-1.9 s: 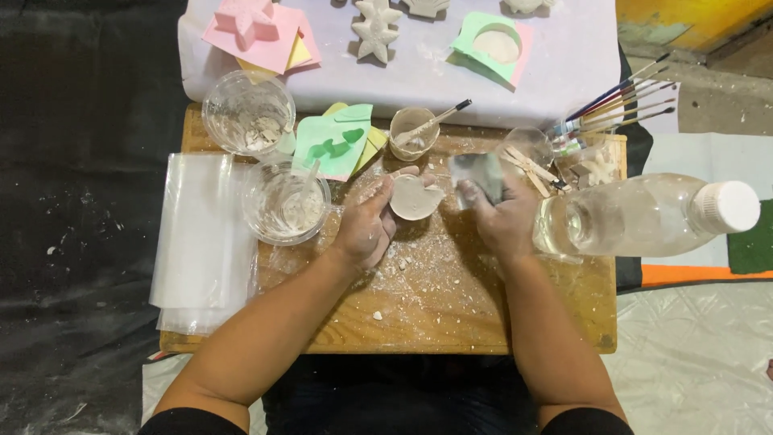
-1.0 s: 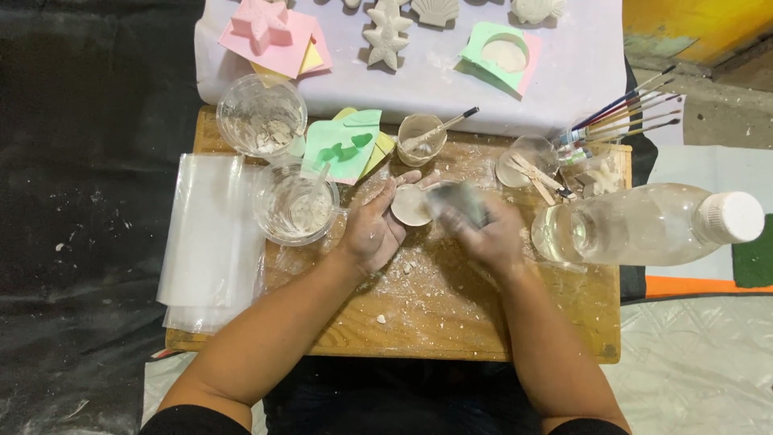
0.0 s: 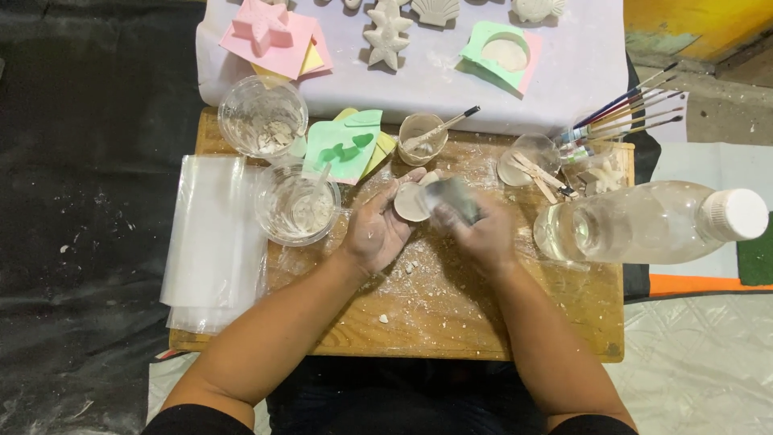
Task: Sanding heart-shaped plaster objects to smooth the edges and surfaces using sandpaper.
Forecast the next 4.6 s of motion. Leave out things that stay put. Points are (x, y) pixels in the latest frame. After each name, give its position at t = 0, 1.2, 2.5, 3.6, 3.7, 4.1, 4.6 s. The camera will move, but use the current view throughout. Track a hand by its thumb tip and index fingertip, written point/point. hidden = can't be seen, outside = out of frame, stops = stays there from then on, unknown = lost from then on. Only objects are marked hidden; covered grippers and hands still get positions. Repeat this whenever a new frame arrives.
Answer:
folded gray sandpaper: (452, 199) (451, 202) (444, 216) (452, 215) (438, 220) (446, 211) (445, 209)
right hand: (439, 213)/(466, 229) (447, 214)/(453, 207) (437, 229)/(444, 212) (429, 239)/(430, 220) (436, 238)/(437, 220) (442, 226)/(446, 214) (433, 219)/(443, 229)

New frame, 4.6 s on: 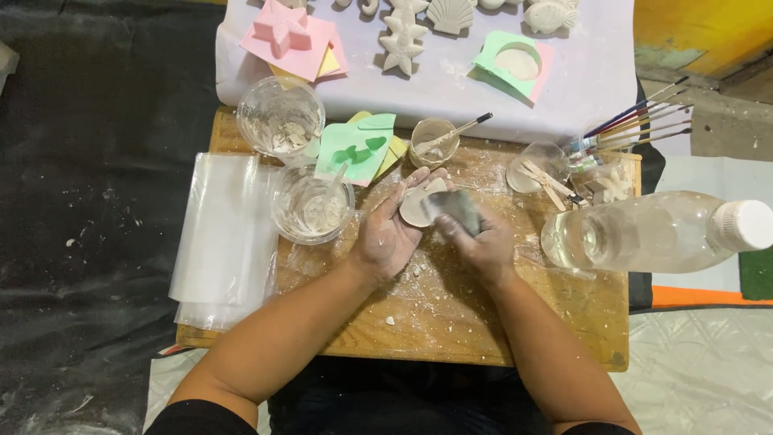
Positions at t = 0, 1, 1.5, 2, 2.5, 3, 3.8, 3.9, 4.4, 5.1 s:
small rounded white plaster piece: (420, 203) (428, 218) (429, 217) (433, 211) (439, 211) (434, 210) (438, 221) stops
folded gray sandpaper: (454, 210) (484, 189) (485, 192) (469, 206) (474, 202) (467, 212) (490, 194) (472, 212) (492, 193) (492, 193)
left hand: (397, 188)/(429, 174) (427, 236)/(424, 209) (417, 231)/(405, 206) (436, 229)/(424, 198) (415, 225)/(408, 202) (418, 230)/(410, 205) (427, 238)/(414, 213) (427, 242)/(418, 211) (438, 234)/(422, 211) (426, 230)/(409, 217)
right hand: (442, 221)/(452, 231) (476, 202)/(485, 203) (468, 207)/(485, 195) (462, 224)/(470, 203) (462, 218)/(474, 207) (459, 229)/(465, 215) (467, 212)/(495, 221) (451, 224)/(465, 221) (466, 207)/(493, 217) (469, 207)/(487, 210)

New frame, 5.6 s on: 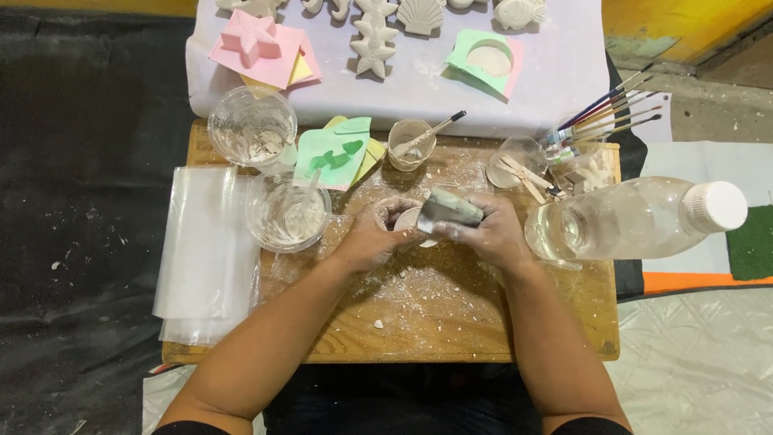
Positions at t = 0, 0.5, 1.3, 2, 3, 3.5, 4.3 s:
small rounded white plaster piece: (412, 224) (421, 225) (419, 229) (423, 233) (413, 221) (421, 229) (422, 205)
folded gray sandpaper: (448, 211) (468, 194) (457, 198) (454, 200) (452, 208) (479, 187) (466, 191)
left hand: (421, 233)/(404, 214) (426, 242)/(413, 206) (414, 241)/(402, 212) (429, 250)/(401, 224) (421, 234)/(402, 216) (423, 241)/(400, 221) (387, 204)/(394, 201)
right hand: (437, 228)/(454, 227) (446, 211)/(465, 214) (442, 213)/(459, 214) (443, 217)/(460, 211) (438, 227)/(451, 214) (462, 192)/(472, 196) (457, 196)/(464, 195)

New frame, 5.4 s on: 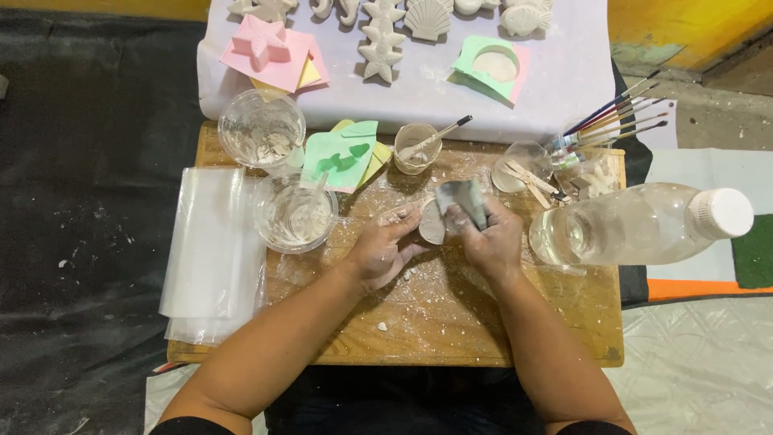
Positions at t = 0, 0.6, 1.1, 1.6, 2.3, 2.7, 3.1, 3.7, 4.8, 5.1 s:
folded gray sandpaper: (461, 203) (454, 209) (458, 206) (458, 208) (457, 213) (459, 211) (451, 221) (460, 212) (438, 222) (449, 213)
left hand: (412, 223)/(420, 213) (416, 223)/(424, 211) (415, 220)/(433, 217) (409, 220)/(432, 223) (391, 181)/(448, 207) (393, 178)/(434, 214) (390, 186)/(445, 214) (389, 178)/(444, 212) (395, 201)/(445, 202) (398, 204)/(447, 203)
right hand: (452, 205)/(469, 229) (444, 214)/(470, 236) (448, 211)/(474, 238) (455, 213)/(462, 222) (444, 216)/(465, 233) (459, 217)/(461, 225) (449, 229)/(456, 235) (461, 222)/(474, 230) (433, 223)/(448, 242) (442, 218)/(453, 239)

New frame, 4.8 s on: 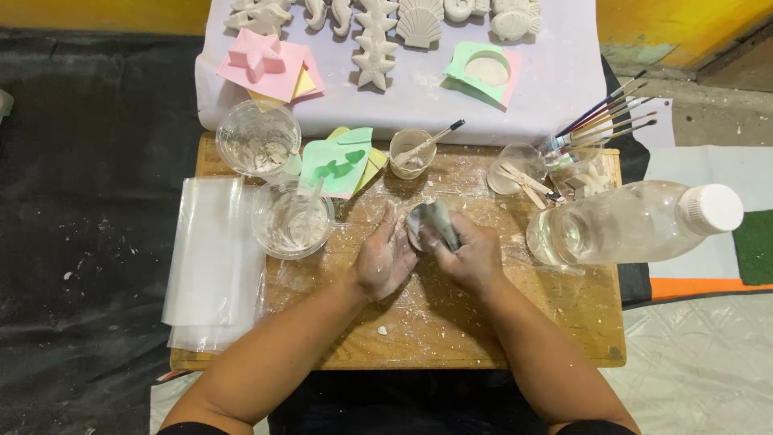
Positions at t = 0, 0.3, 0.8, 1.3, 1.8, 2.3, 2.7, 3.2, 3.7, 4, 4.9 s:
folded gray sandpaper: (434, 225) (444, 216) (445, 222) (468, 211) (453, 222) (462, 219) (450, 224) (449, 227) (457, 218) stops
left hand: (389, 205)/(440, 205) (392, 208)/(442, 206) (395, 223)/(434, 222) (414, 245)/(440, 236) (418, 250)/(425, 230) (414, 250)/(424, 232) (415, 244)/(439, 225) (412, 242)/(438, 216) (396, 231)/(430, 221) (388, 214)/(426, 209) (397, 223)/(429, 205)
right hand: (429, 226)/(444, 245) (437, 221)/(449, 241) (433, 225)/(441, 239) (459, 213)/(459, 225) (443, 224)/(445, 241) (454, 218)/(454, 233) (443, 228)/(442, 244) (442, 232)/(442, 245) (455, 224)/(451, 230) (449, 220)/(451, 232) (445, 218)/(449, 236)

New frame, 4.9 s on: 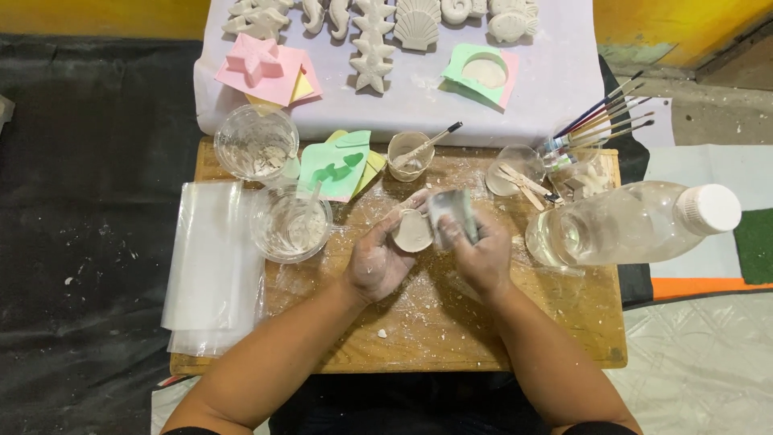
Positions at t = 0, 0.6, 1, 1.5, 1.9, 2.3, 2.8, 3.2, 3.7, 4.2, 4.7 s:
left hand: (396, 225)/(427, 208) (404, 230)/(431, 207) (386, 214)/(427, 202) (394, 208)/(434, 200) (408, 221)/(436, 211) (409, 227)/(436, 219) (405, 221)/(440, 215) (420, 241)/(436, 236) (434, 264)/(442, 242) (419, 221)/(442, 234) (404, 224)/(442, 214)

